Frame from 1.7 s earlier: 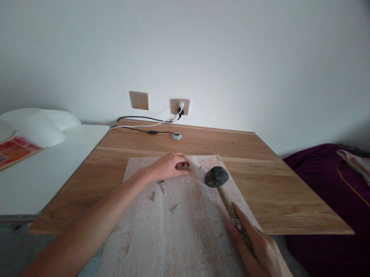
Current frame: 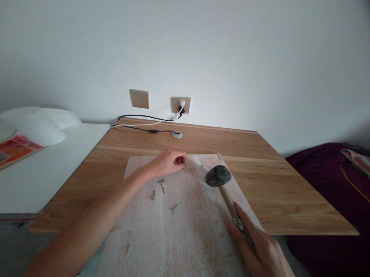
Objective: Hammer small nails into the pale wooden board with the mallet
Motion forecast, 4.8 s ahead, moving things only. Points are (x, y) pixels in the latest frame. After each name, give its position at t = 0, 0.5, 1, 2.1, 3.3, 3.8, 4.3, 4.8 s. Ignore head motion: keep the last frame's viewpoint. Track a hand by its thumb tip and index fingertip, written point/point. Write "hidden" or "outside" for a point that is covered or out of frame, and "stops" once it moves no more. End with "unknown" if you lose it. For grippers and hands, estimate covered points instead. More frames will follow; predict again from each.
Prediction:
black rubber mallet with wooden handle: (225, 196) (225, 196) (225, 196) (222, 192) (201, 180) (204, 180) stops
small metal nail: (180, 161) (180, 161) (181, 162) (184, 166) hidden (183, 167) stops
left hand: (183, 165)/(182, 166) (183, 165)/(182, 166) (184, 167)/(182, 167) (183, 170)/(189, 162) (183, 170)/(188, 163) (184, 171)/(188, 159) (185, 171)/(190, 159) (184, 169)/(187, 166)
right hand: (234, 224)/(231, 204) (234, 224)/(231, 204) (233, 224)/(231, 204) (229, 219)/(226, 198) (208, 199)/(204, 183) (208, 201)/(204, 182) (212, 204)/(209, 188) (211, 204)/(208, 187)

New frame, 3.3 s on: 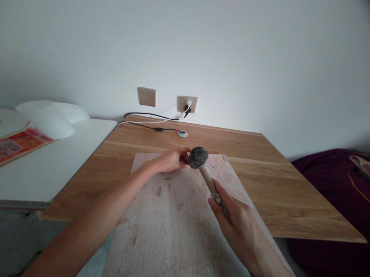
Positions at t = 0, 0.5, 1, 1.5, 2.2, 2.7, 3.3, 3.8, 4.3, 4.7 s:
black rubber mallet with wooden handle: (207, 178) (210, 178) (213, 182) (211, 181) (209, 178) (206, 179) (205, 178) (226, 196) (224, 197) (223, 195)
small metal nail: (167, 178) (167, 178) (167, 178) (167, 178) (167, 178) (167, 178) (167, 178) (167, 178) (168, 179) (171, 162)
left hand: (188, 168)/(193, 161) (189, 169)/(194, 158) (191, 169)/(196, 158) (189, 167)/(192, 164) (188, 168)/(194, 160) (189, 169)/(195, 160) (190, 168)/(194, 161) (189, 167)/(194, 156) (161, 181)/(169, 183) (170, 169)/(175, 168)
right hand: (215, 197)/(210, 182) (214, 199)/(210, 180) (219, 202)/(214, 187) (217, 202)/(214, 185) (215, 197)/(211, 181) (212, 196)/(208, 182) (212, 198)/(209, 183) (231, 221)/(230, 202) stops

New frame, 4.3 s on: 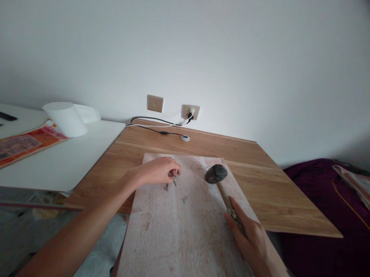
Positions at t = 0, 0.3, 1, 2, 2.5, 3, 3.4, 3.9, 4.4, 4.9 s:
black rubber mallet with wooden handle: (223, 193) (223, 192) (222, 193) (223, 192) (220, 191) (200, 176) (207, 182) (210, 186) (201, 176) (208, 187)
small metal nail: (174, 176) (177, 162) (183, 164) stops
left hand: (168, 177)/(176, 179) (177, 167)/(181, 166) (183, 165)/(185, 165) (184, 166)/(187, 162) (184, 166)/(183, 166) stops
right hand: (228, 212)/(226, 197) (229, 212)/(227, 197) (228, 214)/(226, 198) (228, 214)/(226, 198) (227, 211)/(225, 195) (204, 192)/(204, 180) (210, 198)/(210, 187) (215, 203)/(213, 192) (205, 192)/(204, 181) (213, 207)/(211, 193)

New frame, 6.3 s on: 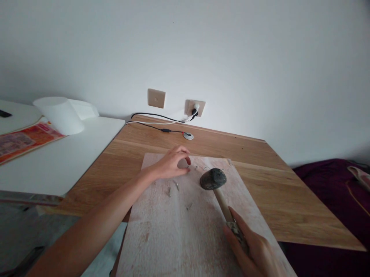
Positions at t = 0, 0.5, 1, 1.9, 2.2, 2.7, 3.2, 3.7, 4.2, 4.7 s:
small metal nail: (177, 185) (177, 185) (177, 185) (177, 185) (177, 185) (177, 185) (179, 183) (182, 176) (180, 174) (181, 173)
left hand: (188, 170)/(189, 166) (189, 168)/(189, 164) (191, 167)/(190, 164) (190, 165)/(188, 165) (179, 171)/(182, 170) (171, 187)/(180, 186) (172, 184)/(178, 185) (177, 178)/(181, 178) stops
right hand: (226, 225)/(224, 210) (232, 223)/(220, 213) (228, 227)/(222, 217) stops

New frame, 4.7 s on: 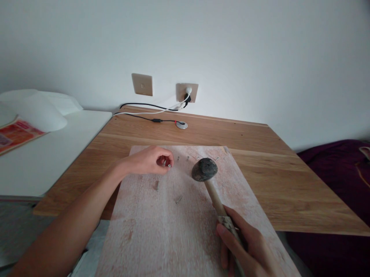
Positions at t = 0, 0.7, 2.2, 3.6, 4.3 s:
small metal nail: (169, 165) (170, 165) (169, 160) (171, 158) (171, 158)
left hand: (166, 170)/(169, 170) (165, 169)/(170, 170) (167, 165)/(168, 163) (172, 160)/(171, 159) (170, 160)/(173, 158)

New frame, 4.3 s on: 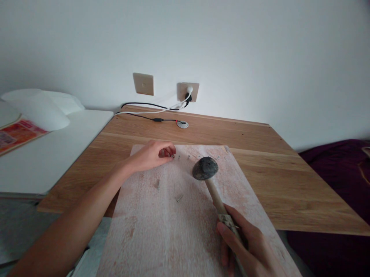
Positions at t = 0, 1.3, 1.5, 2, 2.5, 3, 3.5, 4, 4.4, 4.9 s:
black rubber mallet with wooden handle: (214, 194) (210, 185) (198, 173) (186, 171) (192, 168) (188, 171) (189, 172) (188, 172) (188, 172) (211, 190)
right hand: (217, 219)/(219, 207) (209, 210)/(208, 199) (195, 199)/(195, 189) (185, 193)/(186, 185) (188, 193)/(190, 182) (185, 194)/(187, 185) (186, 193)/(189, 183) (185, 193)/(188, 183) (184, 193)/(188, 183) (211, 213)/(211, 203)

